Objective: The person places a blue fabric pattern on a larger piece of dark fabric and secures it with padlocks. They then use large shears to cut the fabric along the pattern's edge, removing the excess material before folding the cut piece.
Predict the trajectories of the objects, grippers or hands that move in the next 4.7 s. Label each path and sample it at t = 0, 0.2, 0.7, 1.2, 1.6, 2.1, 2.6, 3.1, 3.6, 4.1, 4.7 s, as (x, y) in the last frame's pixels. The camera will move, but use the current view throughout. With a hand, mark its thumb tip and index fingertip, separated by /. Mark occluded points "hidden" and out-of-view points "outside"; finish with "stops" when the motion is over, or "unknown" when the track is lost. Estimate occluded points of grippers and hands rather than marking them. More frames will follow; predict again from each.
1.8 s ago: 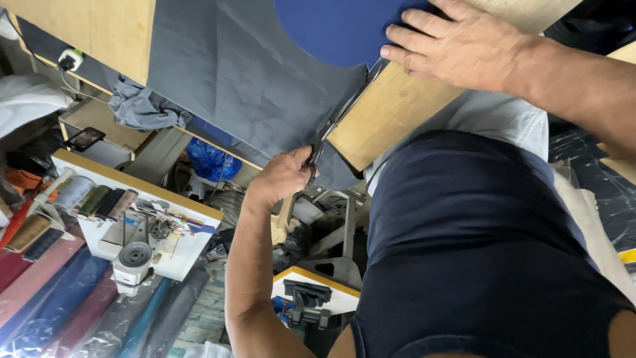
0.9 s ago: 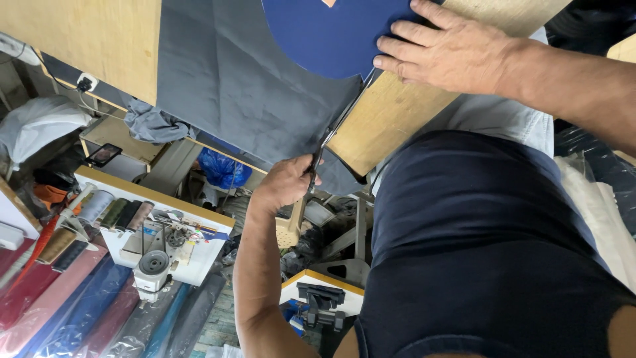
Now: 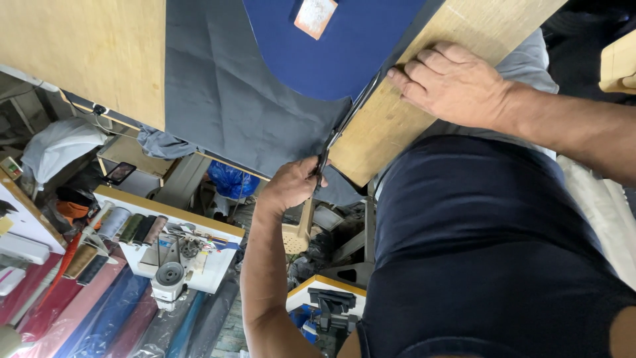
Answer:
large metal shears: (336, 134) (337, 132) (345, 122) (356, 109) (364, 101) (372, 92) (381, 78) (392, 66) (404, 45) (420, 23) outside
long dark fabric offcut: (402, 48) (402, 48) (416, 28) (428, 17) (438, 1) outside outside outside outside outside outside
left hand: (314, 177)/(332, 163) (317, 174)/(333, 162) (328, 166)/(342, 152) (337, 157)/(352, 143) (343, 150)/(361, 135) (350, 139)/(368, 124) (368, 129)/(376, 119) (370, 120)/(386, 105) (386, 102)/(400, 76) (399, 86)/(415, 64) (435, 63)/(435, 35)
right hand: (408, 83)/(391, 70) (405, 86)/(393, 69) (407, 80)/(405, 54) (422, 63)/(422, 37) (439, 28)/outside (450, 19)/outside outside outside outside outside outside

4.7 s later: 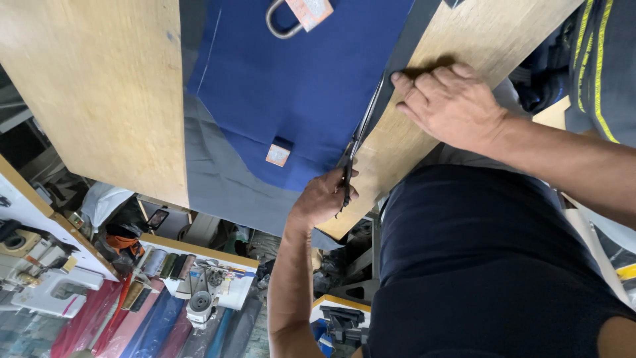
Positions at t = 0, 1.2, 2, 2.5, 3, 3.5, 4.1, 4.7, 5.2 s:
large metal shears: (356, 144) (374, 102) (384, 71) (397, 46) (412, 15) outside outside outside outside
long dark fabric offcut: (396, 68) (425, 17) outside outside outside outside outside outside outside
left hand: (354, 190)/(358, 163) (372, 156)/(378, 145) (371, 129)/(385, 120) (382, 108)/(396, 101) (395, 81)/(411, 77) (399, 64)/(414, 60) (414, 24)/(429, 21) outside outside
right hand: (398, 106)/(398, 73) (409, 89)/(410, 61) outside outside outside outside outside outside outside

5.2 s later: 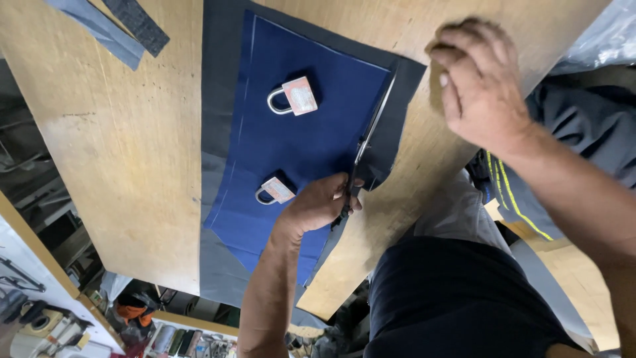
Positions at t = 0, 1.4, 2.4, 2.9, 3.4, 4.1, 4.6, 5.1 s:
large metal shears: (363, 147) (403, 248) (425, 139) (410, 160) (376, 169) (365, 153) (354, 147) (354, 142)
long dark fabric offcut: (378, 159) (347, 228) hidden hidden hidden hidden hidden hidden
left hand: (343, 195)/(363, 191) (414, 290)/(402, 283) (462, 184)/(439, 183) (439, 217)/(428, 199) (379, 224)/(373, 219) (352, 206)/(362, 198) (334, 202)/(348, 204) (333, 200)/(346, 203)
right hand: (439, 69)/(436, 55) (446, 197)/(436, 175) unknown

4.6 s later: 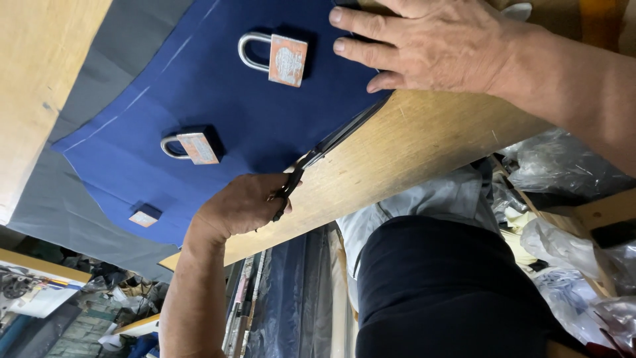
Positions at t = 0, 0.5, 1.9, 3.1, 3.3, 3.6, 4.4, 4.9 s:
large metal shears: (317, 153) (320, 149) (438, 149) (447, 131) (443, 120) (439, 118) (417, 96) (407, 79)
thin dark fabric strip: (397, 71) (397, 71) (397, 71) (397, 71) (397, 71) (390, 19) outside outside
left hand: (275, 202)/(287, 207) (276, 201)/(286, 207) (468, 204)/(471, 190) (484, 185)/(489, 164) (483, 175)/(485, 158) (485, 171)/(491, 163) (465, 155)/(473, 149) (453, 136)/(464, 130)
right hand: (374, 89)/(335, 44) (372, 69)/(337, 42) (399, 44)/(355, 42) (404, 40)/(354, 39) (432, 36)/(417, 7) (430, 62)/(430, 40) (424, 61)/(443, 35) (423, 64)/(442, 39)

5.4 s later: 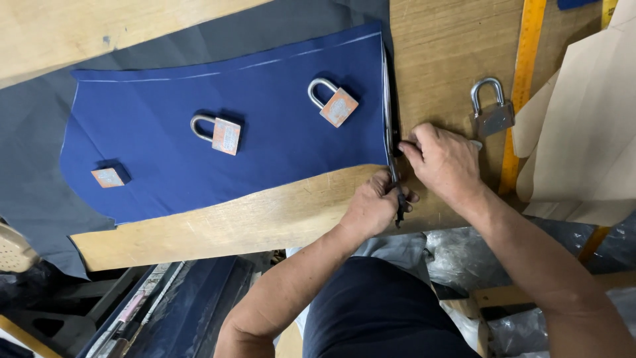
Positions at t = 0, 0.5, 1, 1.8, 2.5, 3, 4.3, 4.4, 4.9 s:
large metal shears: (391, 139) (389, 122) (390, 96) (311, 208) (171, 273) (165, 275) (127, 269) (131, 271) (114, 278)
thin dark fabric strip: (394, 92) (397, 93) (400, 87) (409, 127) (356, 236) hidden hidden hidden hidden
left hand: (408, 187)/(413, 185) (409, 173)/(416, 170) (415, 149)/(417, 150) (308, 262)/(317, 254) (187, 308)/(191, 303) (181, 311)/(182, 306) (139, 311)/(138, 312) (142, 312)/(140, 314) (122, 320)/(124, 320)
right hand: (402, 149)/(415, 139) (407, 153)/(417, 144) (413, 156)/(422, 144) (407, 150)/(421, 142) (331, 289)/(335, 274) (227, 274)/(220, 263) (152, 232)/(115, 228) stops

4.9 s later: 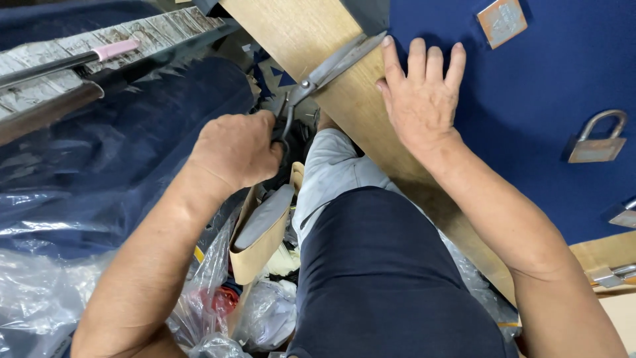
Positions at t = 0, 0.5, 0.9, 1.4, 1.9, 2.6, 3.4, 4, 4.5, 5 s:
large metal shears: (309, 85) (331, 105) (353, 114) (363, 117) (370, 121) (382, 119) (381, 109) (373, 105) (361, 95) (355, 81)
left hand: (277, 144)/(261, 137) (312, 165)/(300, 166) (346, 172)/(337, 173) (362, 175)/(353, 175) (369, 177)/(363, 181) (384, 178)/(394, 177) (385, 163)/(388, 168) (374, 165)/(378, 166) (350, 156)/(361, 159) (338, 142)/(349, 147)
right hand: (380, 82)/(387, 39) (381, 82)/(391, 40) (392, 83)/(395, 46) (395, 79)/(396, 46) (396, 77)/(395, 47) (398, 79)/(395, 47) (398, 74)/(397, 44) (408, 45)/outside stops

